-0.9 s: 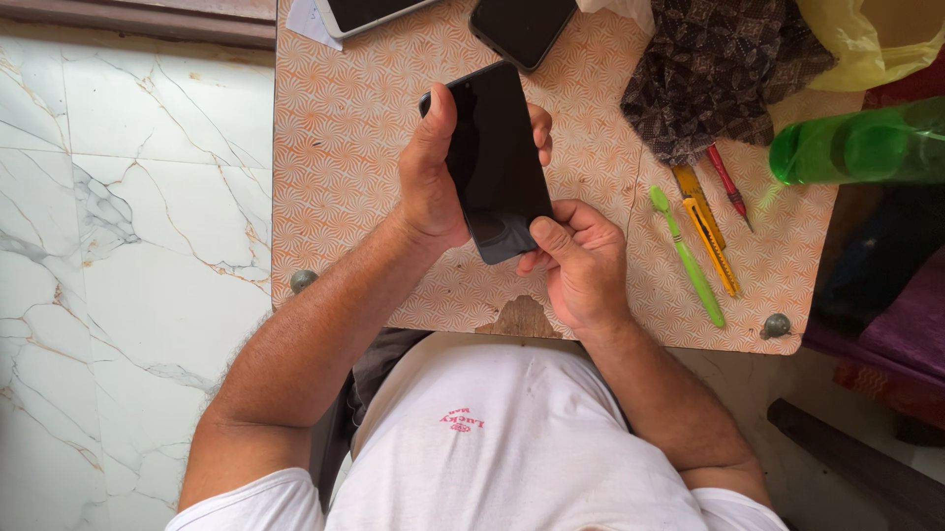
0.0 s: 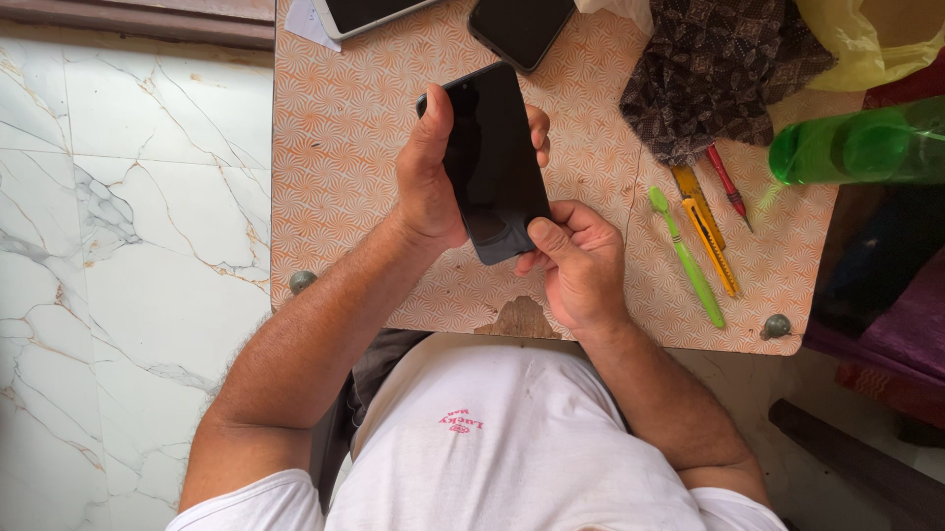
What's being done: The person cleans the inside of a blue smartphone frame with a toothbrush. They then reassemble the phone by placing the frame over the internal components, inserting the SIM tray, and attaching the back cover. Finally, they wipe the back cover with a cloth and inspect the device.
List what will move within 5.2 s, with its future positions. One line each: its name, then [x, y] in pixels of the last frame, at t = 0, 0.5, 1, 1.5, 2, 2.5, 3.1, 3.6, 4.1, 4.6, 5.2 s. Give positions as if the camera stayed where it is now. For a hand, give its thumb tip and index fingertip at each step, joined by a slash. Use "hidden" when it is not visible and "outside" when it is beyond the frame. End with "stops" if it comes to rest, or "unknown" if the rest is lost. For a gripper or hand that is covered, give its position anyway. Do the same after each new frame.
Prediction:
left hand: [420, 94]/[519, 133] [423, 96]/[522, 134] [424, 95]/[522, 134] [423, 93]/[519, 133] [427, 92]/[525, 132] [428, 90]/[529, 111] [430, 96]/[520, 123] [438, 104]/[517, 127] [442, 104]/[517, 128] [444, 108]/[520, 124] [440, 112]/[523, 128]

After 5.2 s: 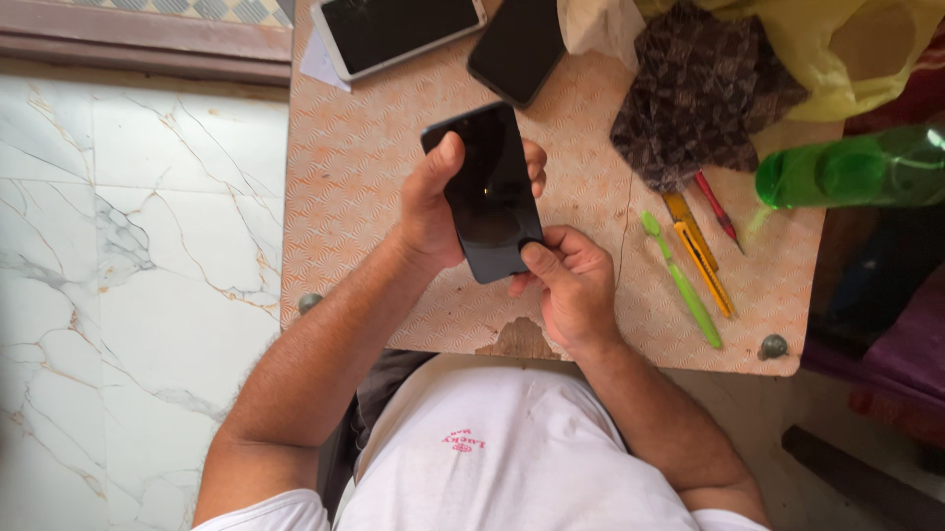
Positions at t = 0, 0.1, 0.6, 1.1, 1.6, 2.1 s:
blue smartphone: [486, 190] [489, 190] [481, 157] [470, 164] [528, 193] [530, 223]
left hand: [441, 145]/[519, 158] [436, 143]/[523, 151] [478, 154]/[488, 64] [430, 124]/[517, 87] [491, 155]/[530, 125] [522, 168]/[508, 141]
right hand: [531, 248]/[524, 240] [533, 247]/[525, 240] [505, 256]/[525, 214] [411, 248]/[460, 110] [521, 258]/[546, 210] [532, 288]/[551, 246]

